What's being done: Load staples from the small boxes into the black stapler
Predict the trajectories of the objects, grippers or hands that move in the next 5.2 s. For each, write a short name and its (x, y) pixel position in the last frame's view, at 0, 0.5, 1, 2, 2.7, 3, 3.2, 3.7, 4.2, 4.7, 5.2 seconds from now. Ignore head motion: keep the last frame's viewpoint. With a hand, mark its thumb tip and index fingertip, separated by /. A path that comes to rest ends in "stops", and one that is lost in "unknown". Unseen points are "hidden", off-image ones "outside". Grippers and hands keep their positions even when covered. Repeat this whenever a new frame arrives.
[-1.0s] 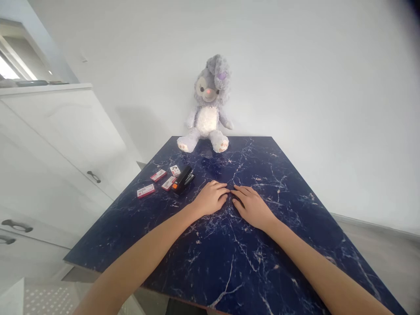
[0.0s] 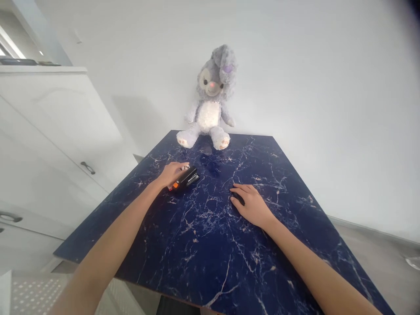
black stapler with orange button: (185, 179) (221, 219) (230, 207) hidden (232, 214) stops
red and white staple box: (169, 197) (203, 211) (205, 203) (224, 212) (220, 214) (212, 199) (213, 197) stops
red and white staple box: (177, 177) (212, 186) (211, 181) stops
red and white staple box: (184, 188) (209, 199) (208, 193) (211, 189) stops
small square white box with black picture: (185, 167) (222, 194) (225, 191) stops
left hand: (187, 169)/(189, 165) (209, 190)/(213, 184) (204, 200)/(205, 188) (217, 220)/(225, 203) (214, 207)/(218, 204) (206, 190)/(207, 191) (206, 191)/(208, 190) (208, 192)/(209, 192) stops
right hand: (233, 197)/(230, 191) (229, 220)/(227, 208) (235, 212)/(242, 206) (226, 220)/(227, 201) (225, 222)/(225, 201) (231, 212)/(228, 201) (233, 209)/(230, 205) (233, 209)/(231, 210) (236, 206)/(236, 206) (237, 206)/(233, 206) (236, 204)/(233, 202)

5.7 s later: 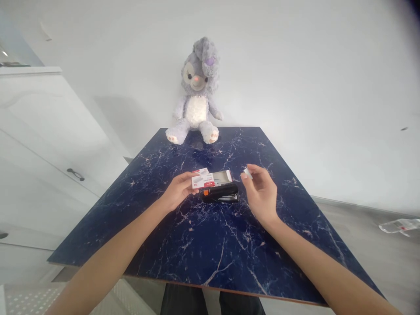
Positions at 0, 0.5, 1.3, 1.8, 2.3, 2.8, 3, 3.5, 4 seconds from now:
red and white staple box: (203, 181) (208, 184) (197, 172) (195, 194) stops
left hand: (196, 179)/(199, 178) (197, 184)/(202, 180) (191, 176)/(193, 171) (193, 182)/(189, 187) (203, 193)/(208, 191) (193, 178)/(197, 175) (204, 194)/(208, 188) (206, 200)/(208, 194) (205, 199)/(209, 194)
right hand: (244, 176)/(245, 169) (239, 179)/(233, 177) (242, 177)/(234, 170) (238, 197)/(233, 189) (234, 197)/(237, 196) stops

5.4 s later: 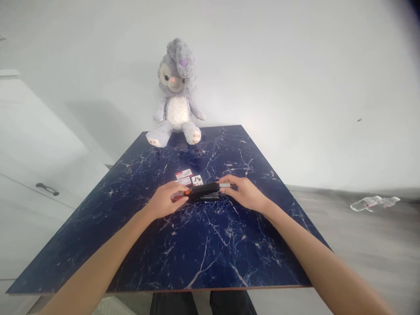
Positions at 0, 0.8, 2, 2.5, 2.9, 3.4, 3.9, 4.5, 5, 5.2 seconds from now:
black stapler with orange button: (203, 192) (204, 192) (203, 192) (200, 191) (213, 193) stops
red and white staple box: (177, 197) (177, 197) (177, 197) (177, 197) (177, 197) (181, 197) (198, 229) stops
red and white staple box: (183, 174) (183, 174) (183, 174) (183, 174) (183, 174) (183, 174) (183, 180) (181, 193) (182, 191) (193, 197)
red and white staple box: (184, 181) (184, 181) (184, 181) (184, 181) (184, 181) (186, 181) (186, 188) (190, 195) (193, 201) (193, 201)
left hand: (187, 198)/(189, 192) (186, 198)/(189, 192) (190, 202)/(193, 186) (190, 201)/(193, 187) (204, 218)/(210, 198) (187, 200)/(189, 187) (181, 186)/(186, 185) (183, 198)/(191, 186) (188, 200)/(189, 183) (199, 206)/(194, 199)
right hand: (223, 188)/(219, 184) (220, 195)/(219, 194) (227, 198)/(223, 173) (219, 203)/(214, 174) (221, 195)/(212, 173) stops

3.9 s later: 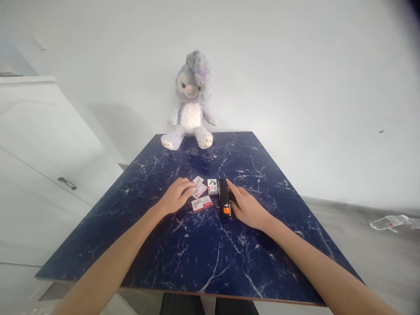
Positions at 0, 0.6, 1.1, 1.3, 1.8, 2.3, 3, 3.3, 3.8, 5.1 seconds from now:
red and white staple box: (201, 203) (201, 203) (201, 203) (201, 203) (201, 203) (201, 203) (201, 203) (201, 203) (218, 223) (214, 207)
red and white staple box: (197, 182) (194, 195) (197, 192) (207, 199) (211, 207) (216, 211) (215, 200) stops
red and white staple box: (199, 190) (204, 197) (208, 203) (208, 203) (213, 218) (218, 219) (216, 209) (216, 209) hidden hidden
left hand: (195, 188)/(199, 187) (197, 200)/(204, 189) (202, 202)/(203, 185) (212, 209)/(207, 201) (212, 220)/(213, 208) (214, 223)/(222, 207) (214, 213)/(216, 201) (214, 212)/(215, 198) (215, 232)/(220, 222) (212, 218)/(212, 206)

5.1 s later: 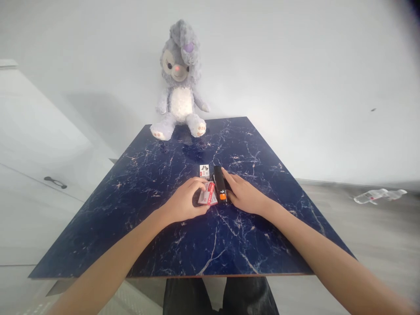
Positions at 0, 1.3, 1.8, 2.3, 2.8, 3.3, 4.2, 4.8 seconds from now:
black stapler with orange button: (220, 185) (221, 186) (220, 185) (220, 184) (222, 183) (257, 158) (267, 159) (267, 159)
red and white staple box: (207, 196) (210, 188) (210, 187) (209, 189) (211, 189) (251, 169) (254, 168) (256, 168)
small square white box with black picture: (204, 171) (204, 171) (204, 171) (209, 172) (211, 172) (246, 157) (250, 156) (250, 156)
left hand: (207, 206)/(206, 194) (213, 203)/(214, 175) (217, 203)/(216, 176) (205, 171)/(211, 172) (211, 189)/(212, 177) (255, 168)/(252, 165) (192, 174)/(194, 177) (197, 178)/(190, 188)
right hand: (230, 190)/(220, 167) (229, 190)/(221, 167) (229, 191)/(220, 167) (229, 191)/(221, 167) (225, 183)/(218, 180) (260, 160)/(258, 162) (242, 173)/(242, 178) (221, 190)/(227, 196)

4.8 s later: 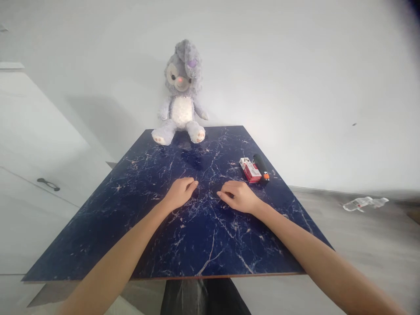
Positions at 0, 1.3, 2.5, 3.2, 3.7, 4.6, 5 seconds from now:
black stapler with orange button: (261, 167) (201, 171) (162, 177) (167, 175) stops
red and white staple box: (252, 173) (194, 180) (148, 176) (148, 176) (146, 174) (143, 163) (147, 164)
small square white box with black picture: (245, 163) (191, 168) (160, 167) stops
left hand: (197, 182)/(189, 191) (184, 177)/(185, 169) (150, 178)/(148, 162) (155, 182)/(152, 166) (151, 178)/(152, 173) (142, 168)/(145, 159) (146, 168)/(147, 163)
right hand: (219, 193)/(225, 199) (200, 169)/(204, 175) (173, 177)/(173, 173) (184, 168)/(178, 157) (184, 169)/(178, 166) (181, 169)/(177, 166) (185, 159)/(184, 154)

